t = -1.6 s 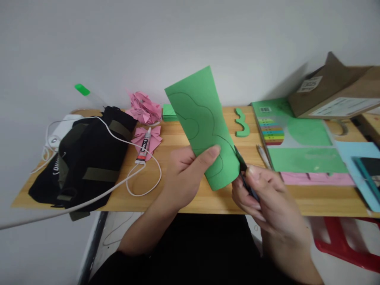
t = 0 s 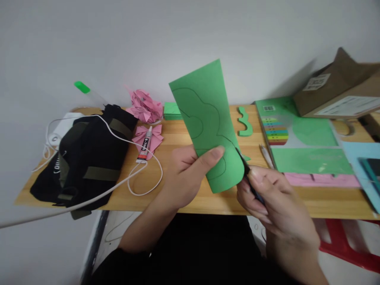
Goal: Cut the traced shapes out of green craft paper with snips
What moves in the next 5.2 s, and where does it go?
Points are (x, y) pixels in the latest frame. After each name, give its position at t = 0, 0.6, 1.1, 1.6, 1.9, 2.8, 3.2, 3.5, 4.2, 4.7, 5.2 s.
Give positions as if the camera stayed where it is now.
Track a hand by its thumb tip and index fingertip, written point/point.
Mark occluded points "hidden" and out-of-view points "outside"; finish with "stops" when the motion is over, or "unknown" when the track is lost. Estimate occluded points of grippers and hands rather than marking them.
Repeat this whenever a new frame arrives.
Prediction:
folded green paper with traced shapes: (209, 127) (198, 125) (197, 126) (211, 136) (208, 133) (220, 134) (219, 134) (219, 135) (220, 135) (225, 137) (226, 140)
blue-handled snips with black blades: (249, 175) (245, 175) (285, 169) (286, 169) (307, 178) (257, 178) (254, 174) (253, 173) (252, 172) (254, 176) (256, 179)
left hand: (222, 147)/(221, 170) (212, 139)/(215, 147) (209, 139)/(215, 145) (224, 148)/(223, 156) (224, 145)/(231, 147) (232, 156)/(237, 171) (231, 155)/(233, 170) (230, 154)/(233, 169) (231, 153)/(237, 165) (234, 155)/(240, 168) (234, 160)/(236, 175)
right hand: (248, 167)/(255, 201) (249, 170)/(242, 194) (312, 156)/(262, 171) (309, 156)/(266, 172) (320, 169)/(277, 184) (259, 170)/(263, 209) (255, 166)/(260, 206) (254, 163)/(261, 205) (251, 165)/(259, 203) (253, 168)/(264, 206) (255, 173)/(270, 212)

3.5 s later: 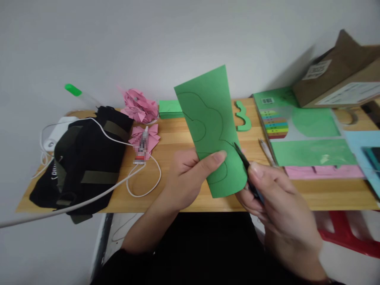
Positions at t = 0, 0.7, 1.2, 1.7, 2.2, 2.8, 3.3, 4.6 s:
folded green paper with traced shapes: (213, 132) (214, 132) (219, 134) (220, 137) (222, 137) (224, 138) (223, 138) (226, 143)
left hand: (225, 152)/(229, 167) (225, 151)/(233, 163) (228, 153)/(236, 166) (229, 158)/(231, 174) (228, 160)/(230, 176) (228, 162)/(232, 178) (228, 161)/(232, 174) (231, 167)/(234, 183)
right hand: (250, 160)/(259, 204) (247, 163)/(257, 202) (249, 166)/(262, 204) (251, 171)/(269, 210) (251, 170)/(270, 206) (250, 171)/(269, 207) (251, 170)/(267, 206) (248, 171)/(268, 208)

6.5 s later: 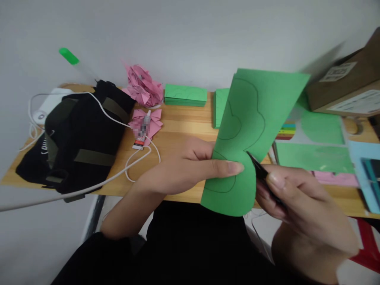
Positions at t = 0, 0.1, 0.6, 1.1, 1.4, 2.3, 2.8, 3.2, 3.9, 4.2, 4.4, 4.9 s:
folded green paper with traced shapes: (247, 140) (246, 140) (243, 141) (248, 148) (249, 150) (247, 151) (247, 150) (246, 151) (237, 148) (233, 141) (235, 142) (250, 156)
blue-handled snips with black blades: (267, 179) (266, 178) (261, 177) (262, 177) (263, 180) (260, 180) (260, 180) (259, 179) (260, 179) (280, 193) (277, 188) (268, 183)
left hand: (246, 168)/(247, 186) (245, 169)/(245, 184) (240, 168)/(242, 181) (247, 177)/(247, 186) (253, 183)/(249, 189) (240, 178)/(244, 191) (240, 179)/(241, 190) (242, 181)/(244, 188) (240, 170)/(237, 180) (244, 161)/(250, 165) (242, 165)/(246, 170) (252, 182)/(247, 195)
right hand: (268, 172)/(278, 211) (267, 171)/(278, 210) (265, 169)/(277, 208) (263, 170)/(273, 209) (264, 171)/(276, 211) (260, 174)/(277, 214) (259, 173)/(276, 214) (258, 173)/(275, 211) (259, 169)/(275, 208) (289, 183)/(275, 211) (286, 181)/(278, 213) (275, 176)/(281, 210)

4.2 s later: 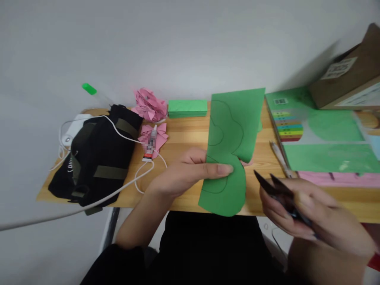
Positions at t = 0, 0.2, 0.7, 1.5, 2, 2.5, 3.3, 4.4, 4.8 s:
folded green paper with traced shapes: (230, 150) (232, 152) (247, 164) (255, 161) (250, 161) (226, 151) (240, 157) (248, 166) (242, 153)
blue-handled snips with black blades: (284, 199) (280, 194) (268, 189) (269, 186) (264, 183) (295, 160) (281, 151) (286, 161) (279, 156)
left hand: (240, 169)/(249, 172) (239, 174)/(246, 178) (251, 189)/(249, 202) (252, 188)/(246, 205) (249, 186)/(243, 203) (234, 166)/(244, 168) (254, 175)/(249, 189) (248, 149)/(226, 173) (243, 133)/(221, 160)
right hand: (289, 189)/(282, 218) (285, 187)/(286, 220) (271, 182)/(286, 217) (269, 180)/(295, 219) (259, 175)/(286, 210) (285, 155)/(264, 161) (248, 155)/(270, 170) (251, 163)/(259, 173) (249, 158)/(266, 173)

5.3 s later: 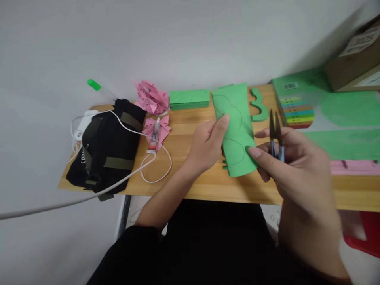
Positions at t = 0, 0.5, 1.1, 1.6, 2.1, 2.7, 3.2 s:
folded green paper with traced shapes: (235, 131) (237, 126) (233, 133) (239, 138) (254, 147) (228, 128) (230, 128)
blue-handled snips with black blades: (277, 143) (284, 146) (267, 149) (269, 157) (265, 142) (279, 166) (281, 145)
left hand: (235, 109)/(217, 140) (248, 122)/(231, 149) (237, 122)/(228, 148) (245, 124)/(234, 156) (256, 138)/(239, 166) (237, 121)/(223, 150) (238, 123)/(224, 155)
right hand: (246, 148)/(260, 137) (248, 148)/(267, 131) (278, 144)/(251, 145) (269, 151)/(241, 160) (266, 149)/(230, 168) (277, 157)/(261, 175) (247, 146)/(258, 157)

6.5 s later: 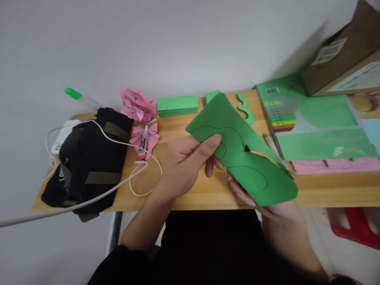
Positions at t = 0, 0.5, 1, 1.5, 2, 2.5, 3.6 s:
folded green paper with traced shapes: (242, 151) (237, 153) (237, 161) (234, 161) (236, 169) (241, 172) (240, 177)
blue-handled snips with black blades: (249, 152) (246, 155) (263, 181) (272, 194) (272, 197) (270, 196) (265, 199)
left hand: (223, 136)/(221, 168) (228, 135)/(219, 167) (232, 144)/(212, 175) (232, 142)/(211, 176) (235, 155)/(213, 185) (250, 159)/(216, 179) (250, 162)/(213, 187)
right hand: (241, 166)/(228, 165) (257, 165)/(244, 171) (255, 179)/(258, 198) (268, 184)/(268, 214) (275, 193)/(275, 227) (271, 187)/(278, 224) (263, 194)/(286, 229)

